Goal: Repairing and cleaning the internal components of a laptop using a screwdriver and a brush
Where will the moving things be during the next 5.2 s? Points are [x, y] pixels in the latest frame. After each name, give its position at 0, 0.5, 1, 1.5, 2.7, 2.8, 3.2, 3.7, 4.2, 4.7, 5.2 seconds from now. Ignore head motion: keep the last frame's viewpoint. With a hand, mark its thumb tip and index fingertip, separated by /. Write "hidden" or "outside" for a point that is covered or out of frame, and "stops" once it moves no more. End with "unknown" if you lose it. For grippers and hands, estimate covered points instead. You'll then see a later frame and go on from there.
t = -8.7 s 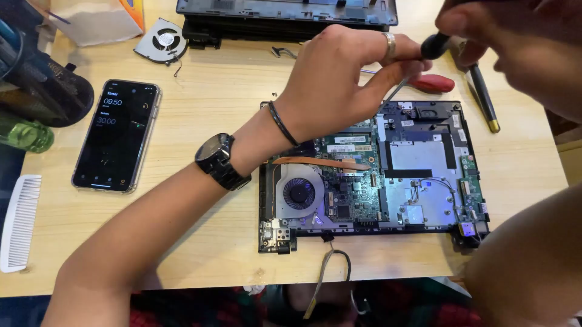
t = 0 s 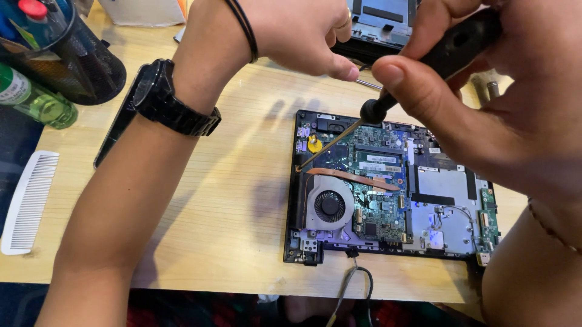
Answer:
black-handled screwdriver: hidden hidden [360, 113] [341, 105] [352, 113] [347, 112] [340, 116] [348, 116] [339, 120] [348, 113] [328, 110]
left hand: [356, 78]/[304, 54] [351, 80]/[343, 68] [333, 149]/[341, 156] [327, 155]/[335, 156] [328, 146]/[332, 140] [327, 145]/[332, 145] [328, 149]/[337, 143] [332, 151]/[334, 136] [327, 149]/[347, 146] [329, 153]/[341, 151] [321, 141]/[341, 145]

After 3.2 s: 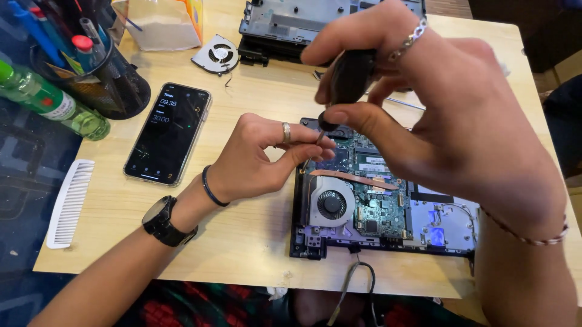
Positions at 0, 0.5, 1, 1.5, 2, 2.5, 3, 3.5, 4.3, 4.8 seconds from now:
black-handled screwdriver: [329, 119] [337, 119] [330, 123] [337, 117] [320, 115] [320, 121] [324, 126] [311, 129] [314, 126] [319, 115]
left hand: [324, 149]/[331, 145] [328, 152]/[329, 138] [323, 151]/[341, 147] [326, 154]/[337, 152] [318, 144]/[336, 146] [322, 151]/[340, 150] [325, 153]/[336, 153] [322, 155]/[344, 155] [317, 148]/[341, 140] [318, 146]/[324, 156]
right hand: [327, 115]/[321, 48] [329, 116]/[318, 39] [338, 108]/[329, 43] [332, 117]/[320, 60] [324, 102]/[311, 53] [322, 99]/[309, 56] [333, 110]/[322, 79] [310, 133]/[309, 88] [318, 152]/[302, 111] [333, 132]/[312, 85]

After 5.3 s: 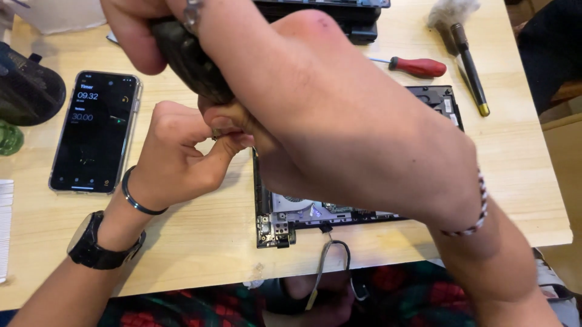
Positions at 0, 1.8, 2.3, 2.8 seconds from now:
black-handled screwdriver: [216, 102] hidden hidden [509, 210]
open laptop base with motherboard: [350, 213] [356, 164] [347, 136] [352, 132]
left hand: [250, 133]/[201, 157] [254, 123]/[271, 108] [237, 101]/[258, 100] [243, 97]/[260, 98]

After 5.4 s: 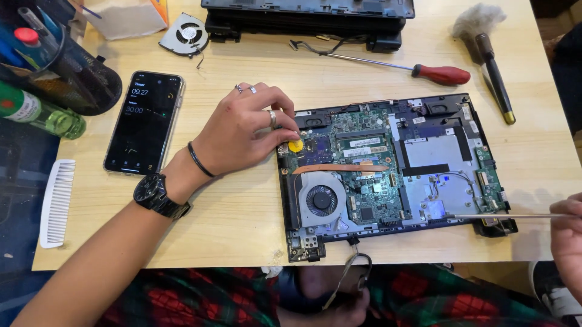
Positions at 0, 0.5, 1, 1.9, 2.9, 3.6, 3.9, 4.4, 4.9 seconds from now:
black-handled screwdriver: hidden hidden [566, 223] [574, 217] stops
left hand: [299, 134]/[295, 135] [296, 142]/[298, 141] [296, 147]/[295, 142] [301, 130]/[295, 133] [300, 125]/[292, 124] [299, 130]/[292, 136] [303, 130]/[293, 132] stops

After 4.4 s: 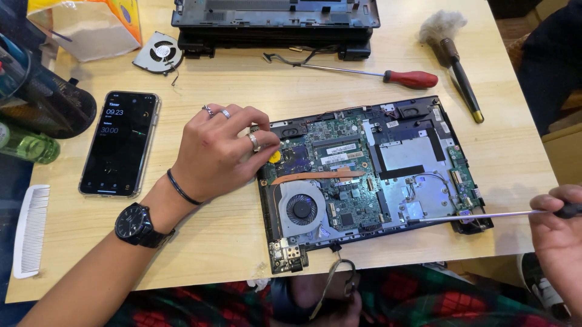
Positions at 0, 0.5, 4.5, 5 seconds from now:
black-handled screwdriver: [553, 212] [551, 212] [564, 222] [563, 219]
left hand: [281, 136]/[269, 146] [281, 139]/[270, 145] [284, 163]/[278, 146] [295, 167]/[278, 145]

